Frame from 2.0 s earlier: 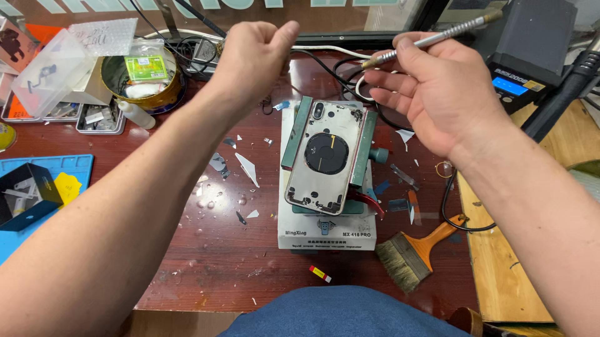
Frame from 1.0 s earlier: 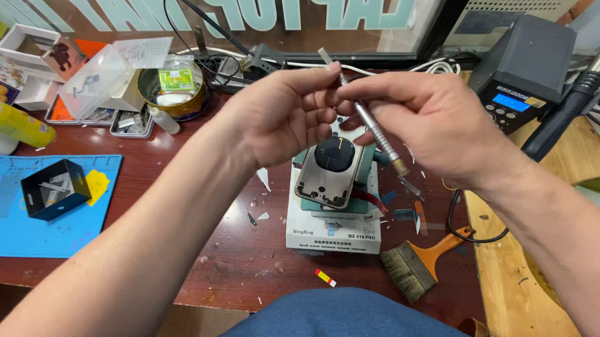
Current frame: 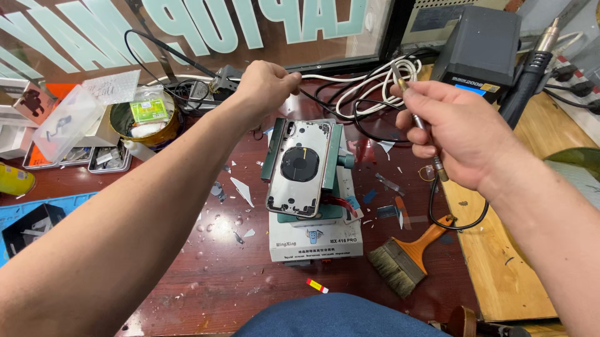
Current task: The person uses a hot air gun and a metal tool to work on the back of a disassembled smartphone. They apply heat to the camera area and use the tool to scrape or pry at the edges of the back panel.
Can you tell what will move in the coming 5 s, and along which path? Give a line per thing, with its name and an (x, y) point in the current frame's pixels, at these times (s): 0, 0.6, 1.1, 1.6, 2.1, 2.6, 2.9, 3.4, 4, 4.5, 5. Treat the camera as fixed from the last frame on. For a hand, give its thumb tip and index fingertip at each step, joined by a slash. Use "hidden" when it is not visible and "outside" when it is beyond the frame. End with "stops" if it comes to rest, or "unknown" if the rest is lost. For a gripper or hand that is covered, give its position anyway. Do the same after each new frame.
silver metal scraper tool with brass ends: (420, 126) (390, 153) (337, 143) (329, 139) (328, 138) (329, 137) (328, 136) (330, 136) (338, 132) (385, 145) (337, 139)
left hand: (314, 84)/(306, 94) (328, 130)/(321, 124) (315, 128)/(318, 119) stops
right hand: (411, 95)/(398, 95) (368, 128)/(364, 115) (338, 149)/(333, 136) (334, 148)/(329, 140) (332, 148)/(328, 140) (333, 147)/(329, 137) (334, 147)/(329, 137) (336, 146)/(331, 136) (346, 138)/(336, 131) (359, 131)/(341, 125) (343, 146)/(336, 136)

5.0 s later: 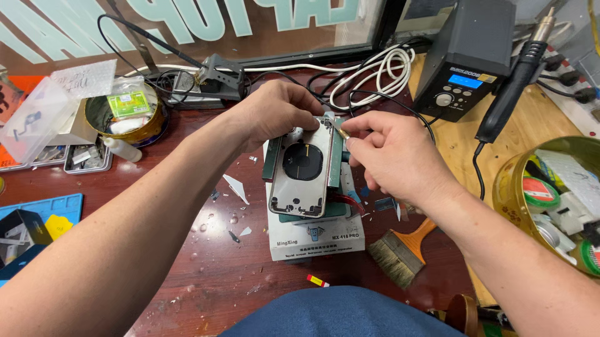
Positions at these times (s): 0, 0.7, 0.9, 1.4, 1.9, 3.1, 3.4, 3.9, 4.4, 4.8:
silver metal scraper tool with brass ends: (343, 135) (333, 139) (332, 138) (333, 134) (331, 136) (340, 137) (331, 138) (351, 126) (352, 119) (343, 110)
left hand: (316, 126)/(321, 115) (314, 125)/(319, 117) (314, 125)/(319, 116) (315, 124)/(319, 115) (313, 126)/(318, 116) (316, 71)/(313, 87) (298, 105)/(307, 91) (273, 114)/(273, 104) (274, 124)/(271, 131) (315, 101)/(315, 114)
right hand: (351, 142)/(342, 131) (336, 147)/(332, 137) (336, 144)/(332, 134) (336, 144)/(331, 134) (335, 145)/(332, 137) (342, 146)/(341, 133) (334, 147)/(333, 137) (359, 128)/(346, 118) (358, 122)/(344, 111) (350, 117)/(344, 114)

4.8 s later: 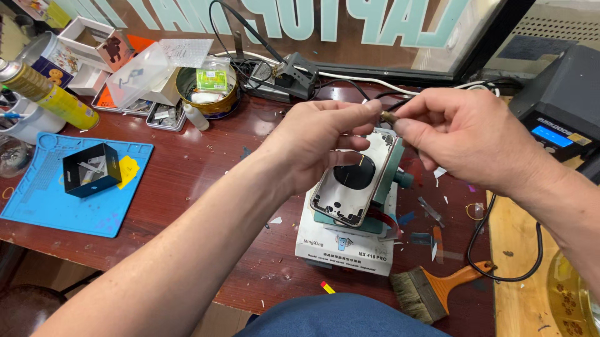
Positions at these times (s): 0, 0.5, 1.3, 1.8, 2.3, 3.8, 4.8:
silver metal scraper tool with brass ends: (394, 120) (412, 130) (401, 140) (397, 134) (393, 133) (393, 131) (387, 132)
left hand: (368, 105)/(365, 118) (356, 84)/(351, 95) (325, 85)/(328, 101) (344, 145)/(325, 128) (327, 136)/(331, 129) stops
right hand: (399, 128)/(394, 124) (435, 139)/(424, 135) (412, 151)/(396, 132) (401, 140)/(390, 127) (403, 140)/(390, 130) (400, 136)/(394, 125) (394, 137)/(386, 127)

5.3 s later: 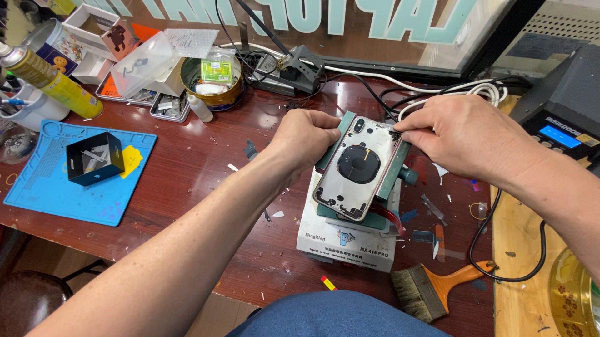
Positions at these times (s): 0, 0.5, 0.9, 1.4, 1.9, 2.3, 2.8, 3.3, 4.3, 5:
silver metal scraper tool with brass ends: (397, 134) (386, 128) (377, 125) (379, 124) (380, 126) (377, 127) (375, 127) (387, 121) (378, 123) (378, 123)
right hand: (405, 138)/(401, 128) (398, 134)/(392, 125) (389, 130)/(382, 121) (387, 128)/(380, 122) (387, 129)/(383, 123) (385, 130)/(379, 124) (384, 130)/(379, 123) (389, 125)/(387, 113) (390, 126)/(383, 118) (388, 127)/(384, 119)

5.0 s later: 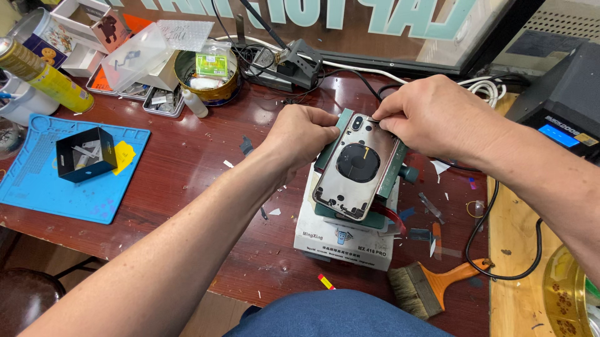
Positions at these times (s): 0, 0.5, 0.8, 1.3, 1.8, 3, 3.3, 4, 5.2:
silver metal scraper tool with brass ends: (376, 120) (410, 95) (413, 96) (383, 120) (379, 120) (379, 121) (370, 118) (475, 114) (445, 166)
left hand: (338, 131)/(340, 125) (355, 118)/(355, 100) (365, 113)/(362, 112) (337, 106)/(333, 118) (340, 127)/(340, 120) (343, 129)/(342, 121) (339, 128)/(339, 120) (342, 77)/(340, 87) (318, 120)/(322, 111)
right hand: (386, 124)/(382, 116) (414, 106)/(400, 93) (420, 101)/(409, 92) (395, 119)/(383, 110) (391, 120)/(379, 113) (386, 123)/(375, 117) (379, 119)/(370, 112) (463, 70)/(454, 50) (415, 139)/(400, 118)

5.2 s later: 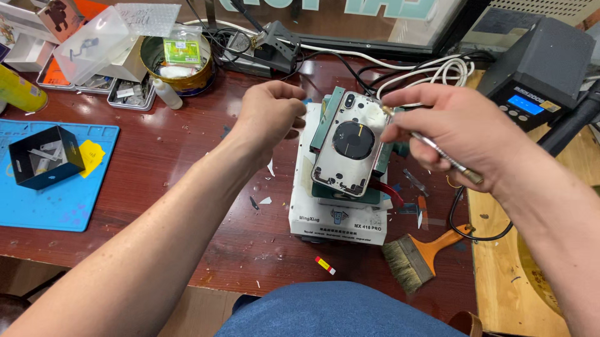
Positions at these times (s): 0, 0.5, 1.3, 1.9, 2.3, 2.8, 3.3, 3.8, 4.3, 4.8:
silver metal scraper tool with brass ends: (429, 143) (368, 128) (369, 123) (371, 125) (350, 127) (332, 114) (324, 119) (322, 116) (318, 156) (320, 158)
left hand: (302, 106)/(305, 97) (331, 116)/(327, 106) (334, 117)/(330, 108) (334, 118)/(329, 110) (330, 118)/(328, 96) (326, 109)/(329, 83) (325, 110)/(328, 86) stops
right hand: (401, 118)/(383, 99) (373, 138)/(361, 122) (374, 132)/(362, 118) (377, 134)/(367, 119) (357, 138)/(346, 120) (329, 124)/(333, 106) (322, 130)/(327, 115) (319, 124)/(325, 110) (313, 119)/(319, 111) (313, 122)/(324, 111)

